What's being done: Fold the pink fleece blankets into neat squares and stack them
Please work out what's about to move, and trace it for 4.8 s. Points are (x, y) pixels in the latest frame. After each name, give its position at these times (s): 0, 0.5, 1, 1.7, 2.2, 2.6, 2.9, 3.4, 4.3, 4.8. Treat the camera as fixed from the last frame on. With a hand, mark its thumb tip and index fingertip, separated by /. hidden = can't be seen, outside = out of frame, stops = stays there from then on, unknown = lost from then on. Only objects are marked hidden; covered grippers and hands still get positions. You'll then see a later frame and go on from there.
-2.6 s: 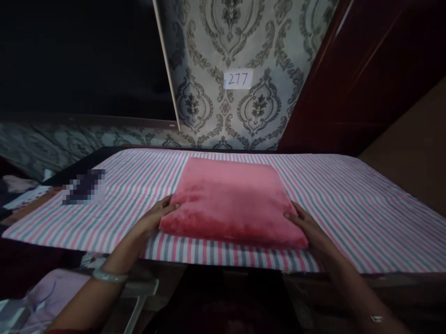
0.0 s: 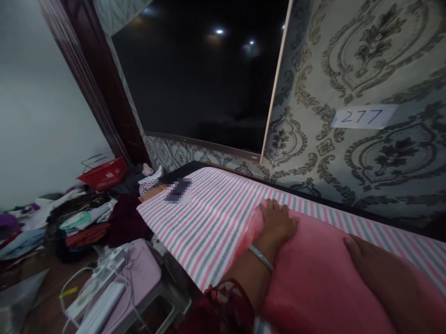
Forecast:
folded pink fleece blanket: (328, 276) (328, 276) (328, 276) (328, 276) (322, 276) (317, 269) (312, 268) (322, 270) (332, 278) (339, 281)
left hand: (300, 217)/(285, 206) (293, 214)/(279, 203) (292, 213)/(277, 204) (286, 204)/(280, 193) (267, 204)/(257, 199) (274, 193)/(265, 195) (272, 194)/(265, 194) (282, 198)/(272, 199) (247, 243)/(240, 232) (242, 276)/(241, 261)
right hand: (348, 239)/(346, 239) (348, 240)/(345, 239) (346, 239)/(342, 239) (369, 237)/(370, 225) outside/(420, 284) (404, 243)/(408, 250) (399, 246)/(395, 249) (413, 253)/(415, 251) outside outside

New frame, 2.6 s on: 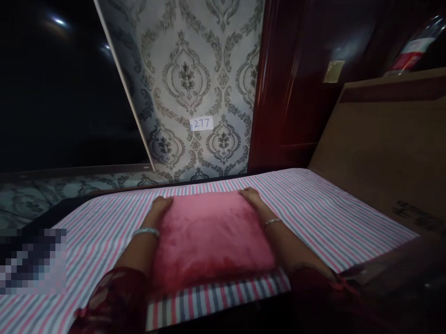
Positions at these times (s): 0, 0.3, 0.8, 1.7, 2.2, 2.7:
left hand: (173, 197)/(168, 202) (173, 199)/(169, 202) (177, 198)/(172, 203) (154, 255)/(150, 251) (151, 289)/(153, 277) (162, 280)/(160, 267)
right hand: (238, 190)/(241, 192) (238, 192)/(239, 194) (241, 193)/(243, 191) (262, 237)/(263, 224) (277, 261)/(273, 248) (276, 251)/(267, 247)

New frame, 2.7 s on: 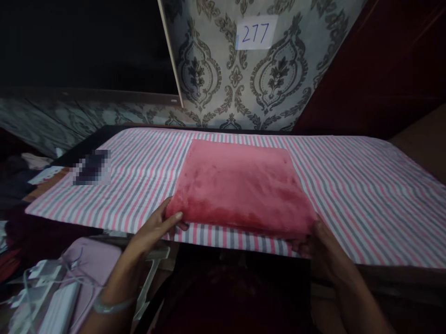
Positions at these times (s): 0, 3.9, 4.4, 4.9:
left hand: (185, 212)/(182, 200) (229, 158)/(221, 148) (226, 156)/(221, 146) (225, 154)/(221, 145)
right hand: (311, 220)/(294, 212) (244, 158)/(243, 155) (244, 152)/(245, 149) (244, 150)/(245, 147)

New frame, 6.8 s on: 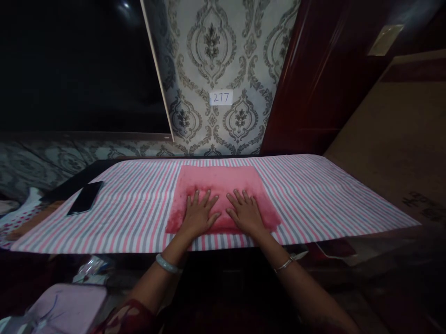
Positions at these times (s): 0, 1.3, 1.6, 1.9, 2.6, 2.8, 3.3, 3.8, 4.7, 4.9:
left hand: (218, 212)/(217, 195) (184, 212)/(175, 207) (179, 212)/(169, 204) (176, 211)/(168, 204) (211, 207)/(206, 192) (219, 220)/(222, 203) (224, 227)/(229, 213) (213, 222)/(218, 207) (196, 220)/(196, 203) (194, 219)/(195, 202)
right hand: (228, 208)/(227, 194) (270, 208)/(269, 202) (268, 211)/(271, 202) (270, 211)/(272, 202) (231, 207)/(224, 194) (228, 193)/(220, 188) (216, 176)/(215, 170) (213, 177)/(212, 169) (188, 181)/(185, 173) (190, 178)/(187, 170)

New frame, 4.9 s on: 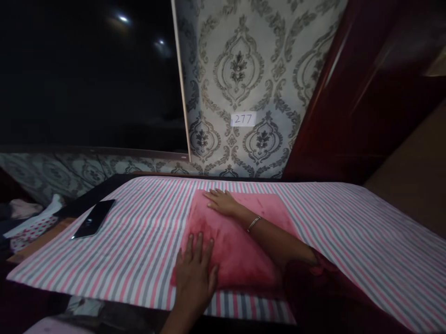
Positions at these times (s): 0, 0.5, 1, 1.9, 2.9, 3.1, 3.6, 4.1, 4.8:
left hand: (209, 263)/(211, 240) (279, 291)/(287, 258) (270, 290)/(281, 264) (250, 213)/(254, 202) (230, 207)/(233, 198) (221, 211)/(224, 200) (220, 204)/(220, 196) (229, 215)/(231, 203) (283, 282)/(301, 269)
right hand: (205, 206)/(203, 195) (255, 217)/(249, 204) (254, 202)/(251, 195) (247, 263)/(234, 240) (237, 266)/(224, 243) (214, 274)/(201, 247) (208, 276)/(196, 247) (230, 235)/(221, 228) (255, 201)/(250, 195)

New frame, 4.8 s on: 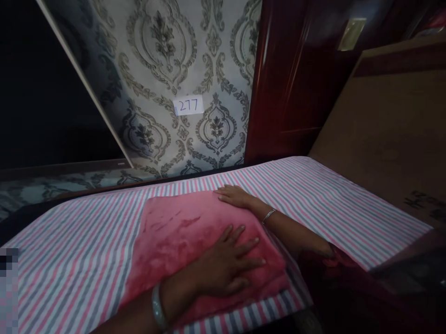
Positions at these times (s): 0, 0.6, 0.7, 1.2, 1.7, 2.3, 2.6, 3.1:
left hand: (250, 288)/(266, 264) (252, 289)/(265, 261) (254, 305)/(268, 270) (221, 321)/(238, 287) (221, 320)/(238, 293) (179, 217)/(181, 203) (172, 206)/(177, 202) (182, 267)/(186, 238)
right hand: (217, 198)/(214, 192) (216, 193)/(211, 185) (209, 204)/(200, 198) (193, 216)/(185, 204) (193, 203)/(189, 192) (172, 315)/(151, 291) (173, 308)/(154, 286) (235, 252)/(229, 227)

